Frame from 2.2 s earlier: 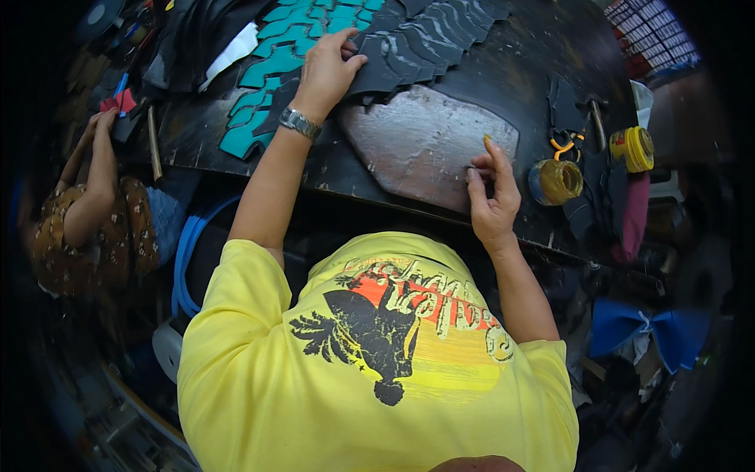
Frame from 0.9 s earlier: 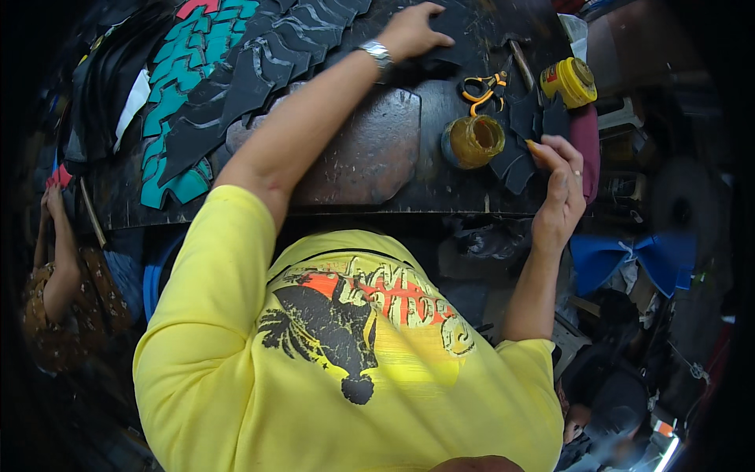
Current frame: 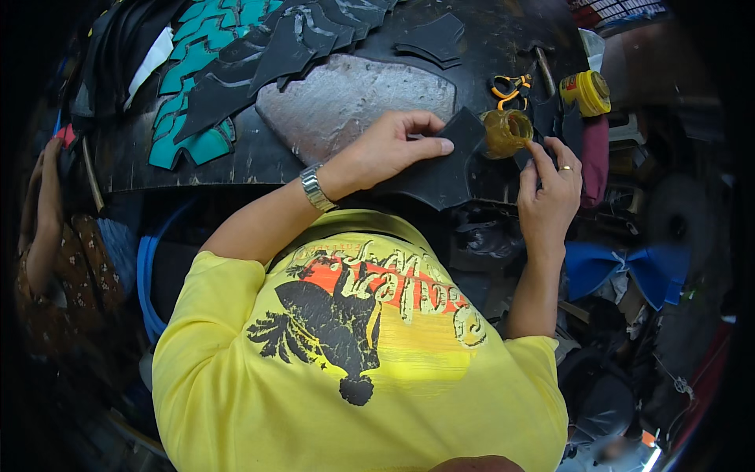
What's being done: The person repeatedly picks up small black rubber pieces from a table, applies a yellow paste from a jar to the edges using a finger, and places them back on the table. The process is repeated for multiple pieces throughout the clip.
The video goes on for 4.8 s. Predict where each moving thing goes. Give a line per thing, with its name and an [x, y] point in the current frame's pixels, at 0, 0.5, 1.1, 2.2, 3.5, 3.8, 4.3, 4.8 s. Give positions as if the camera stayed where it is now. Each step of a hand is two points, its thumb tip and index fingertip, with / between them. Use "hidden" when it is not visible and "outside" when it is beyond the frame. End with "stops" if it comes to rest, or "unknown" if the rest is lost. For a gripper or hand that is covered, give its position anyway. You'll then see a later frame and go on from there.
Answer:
black rubber piece: [442, 168] [432, 200] [434, 197] [434, 188] [240, 84] [264, 61] stops
black rubber piece: [434, 37] [434, 37] [434, 37] [434, 37] [434, 37] [434, 37] [442, 36] [446, 23]
left hand: [448, 148]/[450, 143] [444, 181]/[453, 158] [444, 170]/[458, 156] [443, 154]/[459, 144] [227, 67]/[226, 43] [254, 44]/[249, 19] [421, 56]/[417, 38] [445, 40]/[437, 14]
right hand: [534, 164]/[534, 145] [491, 175]/[478, 151] [495, 181]/[496, 165] [468, 184]/[466, 169] [423, 119]/[454, 77] [416, 128]/[443, 85] [424, 137]/[440, 97] [544, 157]/[538, 133]

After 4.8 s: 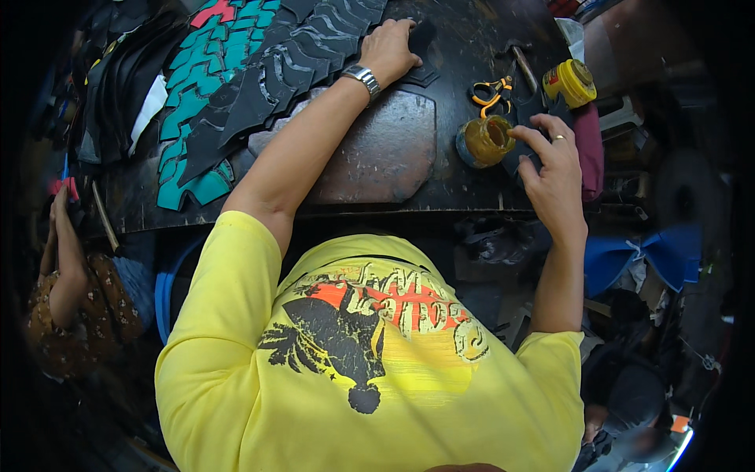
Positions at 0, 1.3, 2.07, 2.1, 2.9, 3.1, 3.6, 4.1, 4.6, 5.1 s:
black rubber piece: [419, 39] [393, 217] [397, 210] [397, 210] [364, 173] [287, 153] [239, 108] [234, 115] stops
black rubber piece: [420, 73] [420, 73] [420, 73] [420, 73] [420, 73] [420, 73] [420, 73] [420, 73] [424, 52] [401, 158]
left hand: [421, 56]/[410, 31] [408, 188]/[422, 174] [398, 163]/[414, 155] [397, 162]/[413, 154] [357, 132]/[374, 123] [276, 117]/[276, 96] [230, 87]/[223, 68] [394, 73]/[388, 55] [423, 57]/[408, 34] [407, 151]/[412, 142]
right hand: [530, 157]/[521, 134] [458, 185]/[433, 165] [448, 194]/[424, 166] [447, 194]/[422, 169] [439, 224]/[428, 220] [447, 191]/[439, 175] [416, 150]/[419, 113] [410, 159]/[415, 122] [504, 127]/[502, 120] [514, 136]/[517, 118]

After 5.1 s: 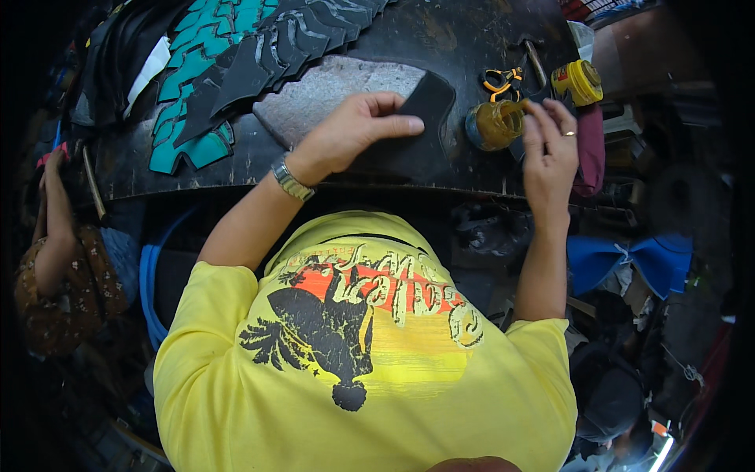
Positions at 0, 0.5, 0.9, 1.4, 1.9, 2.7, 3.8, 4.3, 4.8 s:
black rubber piece: [413, 132] [425, 190] [421, 200] [422, 187] [423, 181] [388, 146] [226, 86] stops
left hand: [419, 126]/[423, 119] [437, 167]/[444, 157] [436, 175]/[448, 155] [433, 152]/[445, 141] [428, 139]/[443, 131] [387, 112]/[404, 100] [271, 98]/[269, 76] [322, 145]/[326, 135] [321, 142]/[323, 136]
right hand: [526, 124]/[529, 108] [514, 187]/[500, 160] [483, 167]/[460, 142] [501, 170]/[483, 140] [472, 172]/[451, 150] [459, 211]/[442, 210] [405, 140]/[409, 104] [393, 139]/[393, 99] [384, 137]/[389, 94]

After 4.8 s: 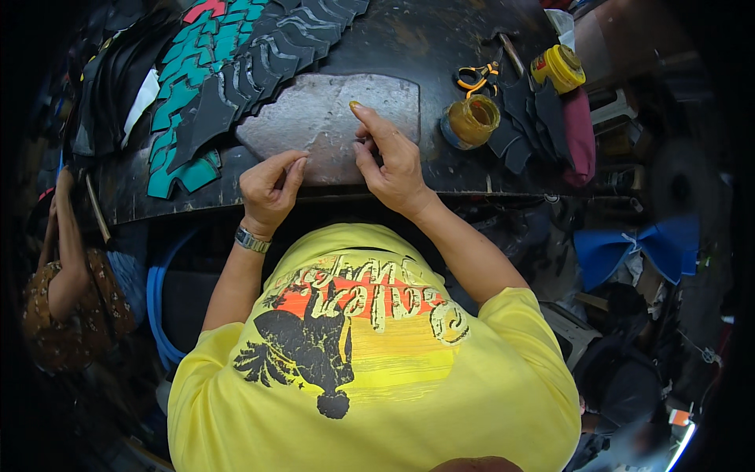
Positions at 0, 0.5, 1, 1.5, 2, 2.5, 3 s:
left hand: [301, 159]/[302, 153] [300, 158]/[301, 152] [300, 158]/[300, 152] [302, 163]/[303, 159] [309, 161]/[311, 153] [370, 169]/[375, 158] [372, 171]/[375, 163]
right hand: [361, 148]/[357, 105] [359, 146]/[355, 103] [358, 148]/[355, 105] [431, 158]/[447, 123] [545, 138]/[578, 115] [535, 166]/[556, 124] [529, 150]/[529, 106]

